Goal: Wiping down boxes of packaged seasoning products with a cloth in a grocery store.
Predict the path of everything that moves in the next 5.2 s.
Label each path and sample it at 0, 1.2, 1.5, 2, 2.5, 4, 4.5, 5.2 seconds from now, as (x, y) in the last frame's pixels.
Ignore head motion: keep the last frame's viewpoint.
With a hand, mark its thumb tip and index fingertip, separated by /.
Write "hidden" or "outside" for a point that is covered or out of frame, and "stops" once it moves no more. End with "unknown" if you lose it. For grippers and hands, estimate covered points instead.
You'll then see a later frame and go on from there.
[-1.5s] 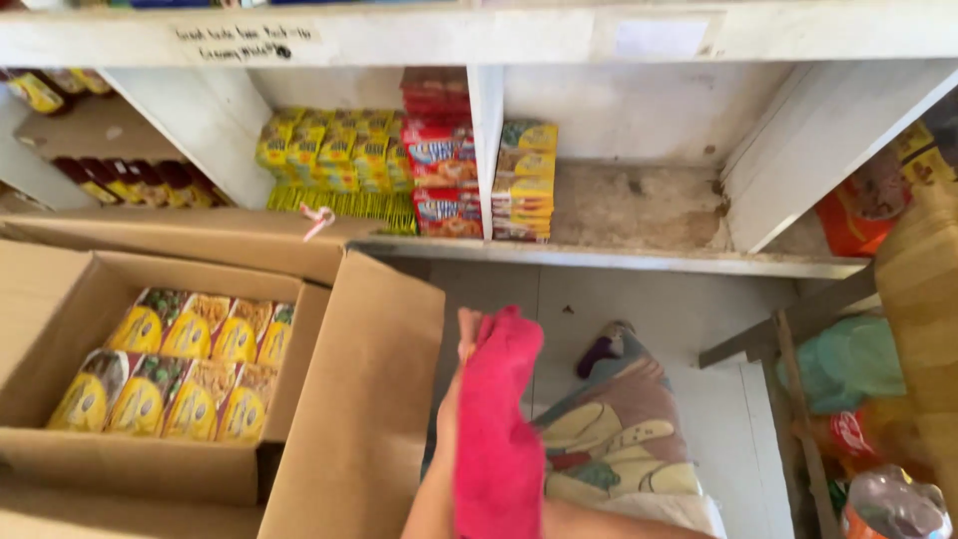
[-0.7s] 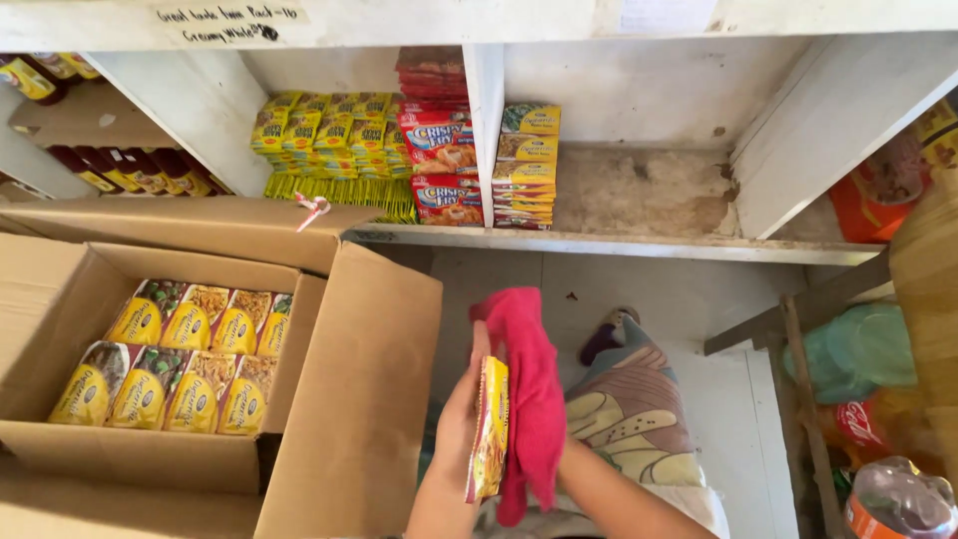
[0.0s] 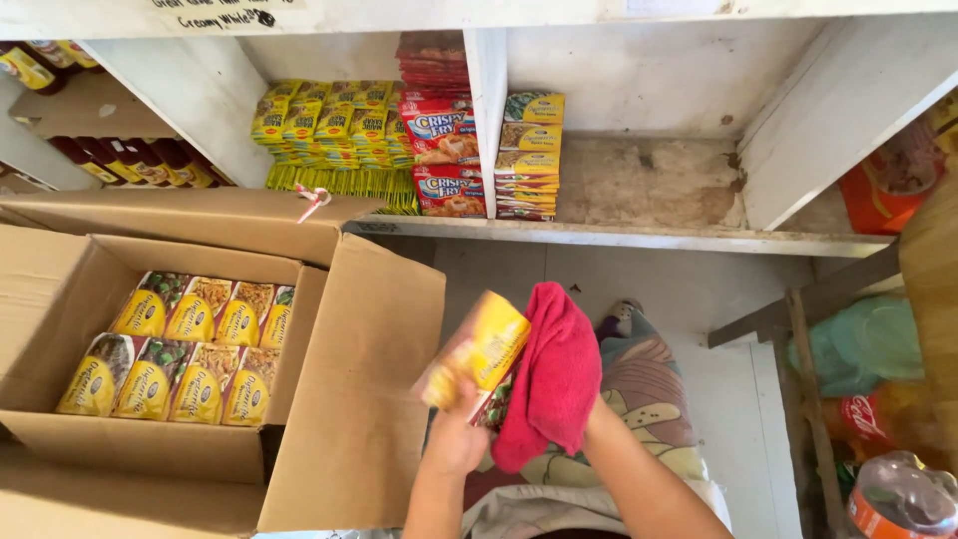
pink cloth: (554, 374) (524, 434) (542, 405) (524, 416) (589, 331) (590, 382) (630, 365) (541, 347)
strip of yellow oyster sauce sachets: (479, 356) (477, 358) (475, 370) (477, 367) (573, 406) (496, 365) (472, 362) (466, 348)
left hand: (479, 388)/(495, 342) (480, 387)/(512, 371) (469, 392)/(491, 358) (499, 403)/(525, 390) (625, 448)/(581, 357) (424, 370)/(509, 310) (381, 353)/(483, 288) (481, 363)/(529, 333)
right hand: (552, 325)/(517, 330) (498, 399)/(497, 366) (451, 490)/(464, 409) (494, 404)/(503, 341) (526, 408)/(533, 354) (552, 463)/(555, 408) (473, 405)/(474, 334) (513, 347)/(504, 326)

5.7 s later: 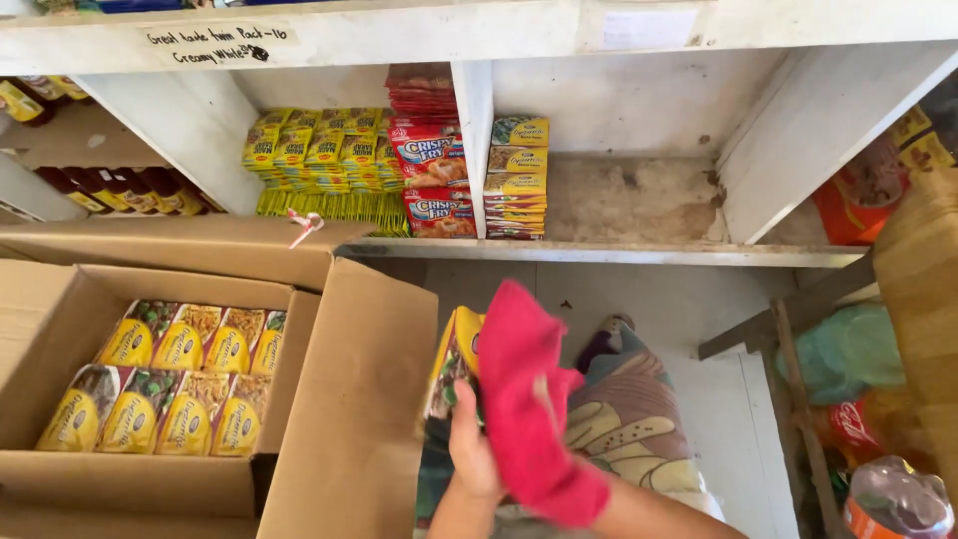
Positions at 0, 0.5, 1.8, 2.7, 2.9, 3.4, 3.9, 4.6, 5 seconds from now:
pink cloth: (527, 401) (556, 401) (479, 421) (529, 381) (483, 404) (510, 377) (501, 412) (538, 435) (547, 439)
strip of yellow oyster sauce sachets: (455, 367) (467, 377) hidden (478, 391) (464, 398) (472, 395) (480, 377) (470, 388) (480, 413)
left hand: (460, 383)/(510, 350) (369, 350)/(463, 294) (429, 403)/(485, 347) (433, 401)/(487, 349) (431, 401)/(489, 352) (465, 420)/(496, 376) (491, 406)/(518, 377) (350, 344)/(475, 306) (353, 432)/(486, 320)
right hand: (488, 361)/(495, 331) (545, 351)/(512, 342) (473, 404)/(468, 322) (516, 329)/(515, 273) (492, 363)/(488, 300) (500, 330)/(500, 287) (496, 413)/(508, 351) (561, 361)/(532, 378) (573, 346)/(537, 355)

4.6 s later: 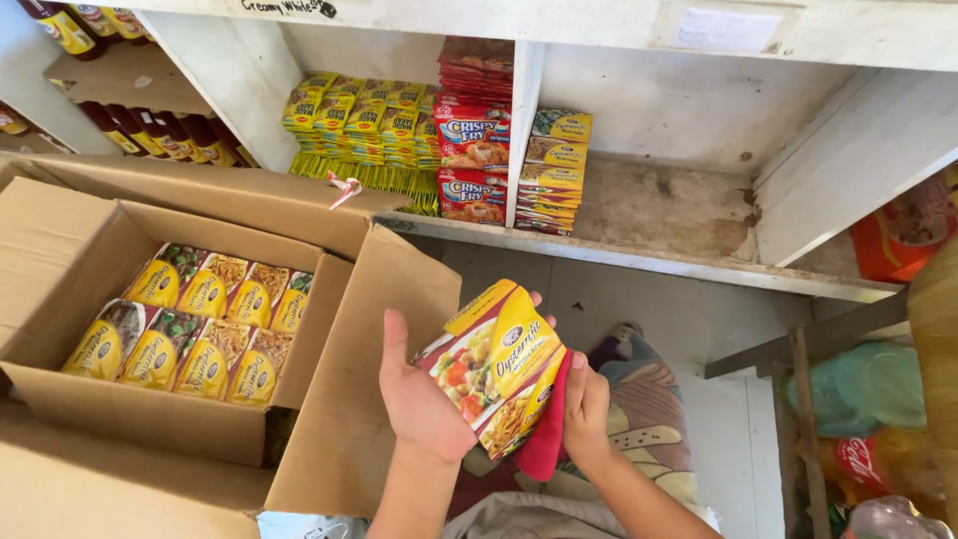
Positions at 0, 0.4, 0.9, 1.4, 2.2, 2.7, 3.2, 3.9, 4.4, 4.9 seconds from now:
pink cloth: (548, 427) (559, 430) (570, 330) (516, 346) (510, 392) (578, 428) (570, 381) (598, 436) (600, 397) (506, 357)
strip of yellow oyster sauce sachets: (494, 367) (502, 392) (509, 373) (469, 331) (494, 353) (526, 369) (528, 378) (509, 364) (497, 374) (467, 351)
left hand: (383, 311)/(507, 288) (380, 394)/(516, 304) (413, 315)/(543, 295) (417, 332)/(504, 296) (504, 390)/(529, 340) (545, 375)/(556, 382) (513, 356)/(560, 346) (387, 292)/(543, 276) (379, 347)/(504, 285) (413, 343)/(511, 295)
right hand: (579, 357)/(547, 372) (595, 342)/(557, 347) (606, 351)/(559, 308) (487, 410)/(476, 341) (513, 401)/(524, 324) (538, 417)/(543, 354) (515, 417)/(537, 376) (671, 101)/outside (545, 282)/(560, 207) (499, 375)/(495, 305)

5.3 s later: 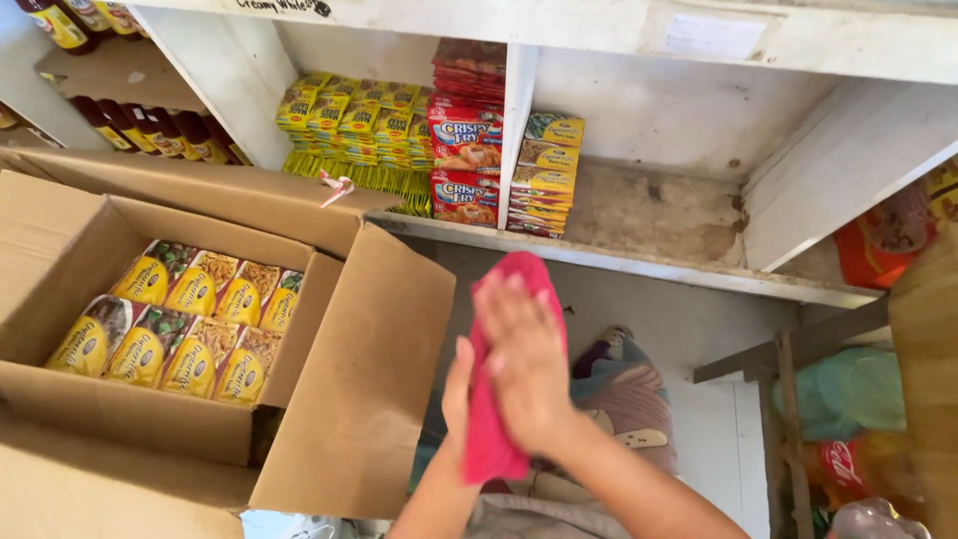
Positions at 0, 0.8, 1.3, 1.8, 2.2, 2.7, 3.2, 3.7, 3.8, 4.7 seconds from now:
pink cloth: (501, 367) (582, 380) (571, 391) (558, 411) (598, 391) (638, 365) (516, 353) (515, 332) (522, 354) (530, 335)
strip of yellow oyster sauce sachets: (490, 362) (521, 377) (519, 375) (504, 373) (508, 363) (519, 379) (509, 386) (499, 394) (498, 401) (516, 408)
left hand: (457, 367)/(469, 304) (551, 406)/(559, 389) (543, 354)/(551, 346) (417, 317)/(542, 298) (383, 355)/(502, 303) (415, 358)/(537, 342) (443, 349)/(520, 319) (445, 366)/(524, 335) (449, 368)/(527, 338) (455, 379)/(531, 350)
right hand: (495, 355)/(487, 294) (539, 328)/(554, 292) (532, 443)/(544, 410) (519, 346)/(551, 316) (556, 369)/(589, 332) (548, 379)/(558, 319) (499, 384)/(498, 321) (503, 389)/(495, 319) (508, 361)/(513, 297) (532, 347)/(521, 291)

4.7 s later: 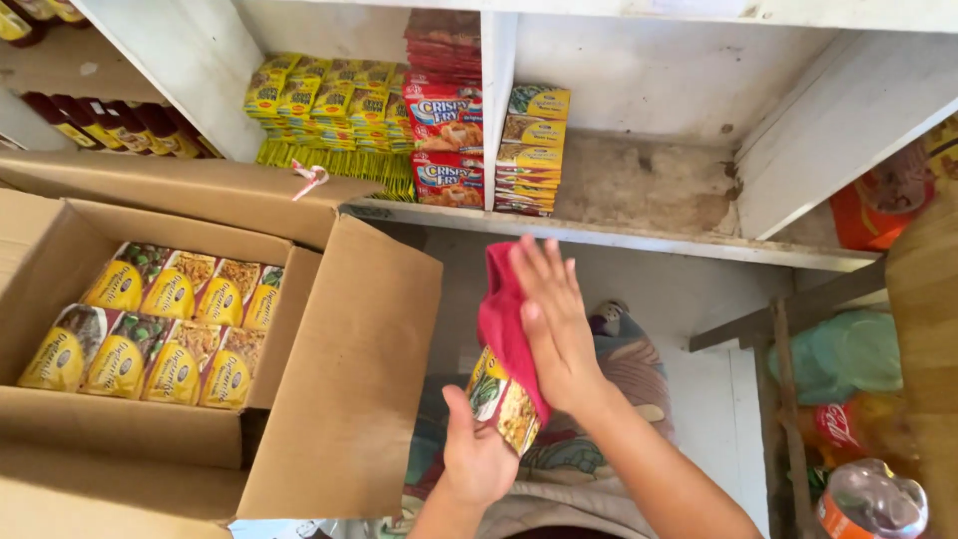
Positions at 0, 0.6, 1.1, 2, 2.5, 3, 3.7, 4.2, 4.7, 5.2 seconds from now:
pink cloth: (507, 326) (530, 349) (546, 337) (479, 359) (494, 339) (477, 352) (462, 343) (522, 335) (611, 363) (635, 374)
strip of yellow oyster sauce sachets: (501, 401) (477, 369) (498, 380) (426, 358) (447, 388) (439, 335) (430, 414) (463, 405) (462, 401) (455, 379)
left hand: (435, 379)/(513, 339) (362, 347)/(497, 298) (436, 357)/(519, 331) (369, 363)/(459, 331) (383, 383)/(458, 315) (380, 378)/(446, 345) (377, 402)/(438, 319) (372, 364)/(483, 338) (364, 347)/(488, 326) (355, 324)/(472, 299)
right hand: (510, 340)/(495, 281) (570, 344)/(548, 327) (592, 322)/(566, 327) (458, 489)/(433, 393) (485, 446)/(462, 366) (445, 485)/(422, 400) (452, 429)/(413, 321) (547, 252)/(517, 272) (640, 361)/(633, 340) (731, 320)/(686, 323)

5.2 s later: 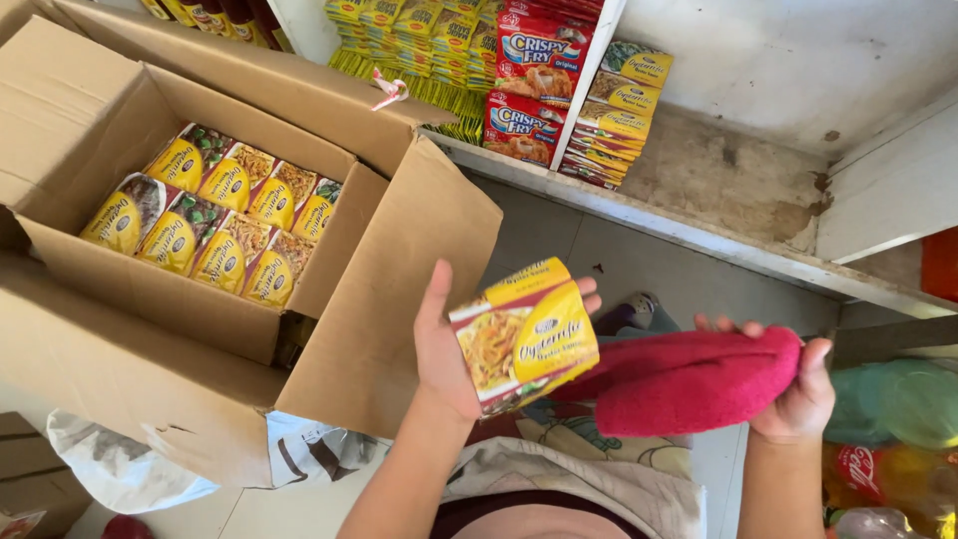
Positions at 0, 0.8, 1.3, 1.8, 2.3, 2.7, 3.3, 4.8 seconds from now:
pink cloth: (692, 382) (531, 322) (595, 327) (614, 312) (616, 330) (569, 342) (547, 306) (558, 348)
strip of yellow oyster sauce sachets: (524, 338) (507, 308) (523, 322) (549, 343) (530, 347) (526, 310) (514, 354) (521, 360)
left hand: (435, 258)/(561, 263) (443, 271)/(542, 253) (438, 271)/(543, 263) (460, 327)/(562, 291) (423, 301)/(555, 264) (436, 297)/(543, 262) (475, 312)/(544, 286) (478, 316)/(562, 285)
right hand: (820, 354)/(766, 345) (524, 305)/(528, 291) (594, 315)/(593, 291) (604, 277)/(606, 280) (623, 281)/(622, 288) (501, 407)/(501, 353) (533, 350)/(530, 325) (558, 360)/(561, 351)

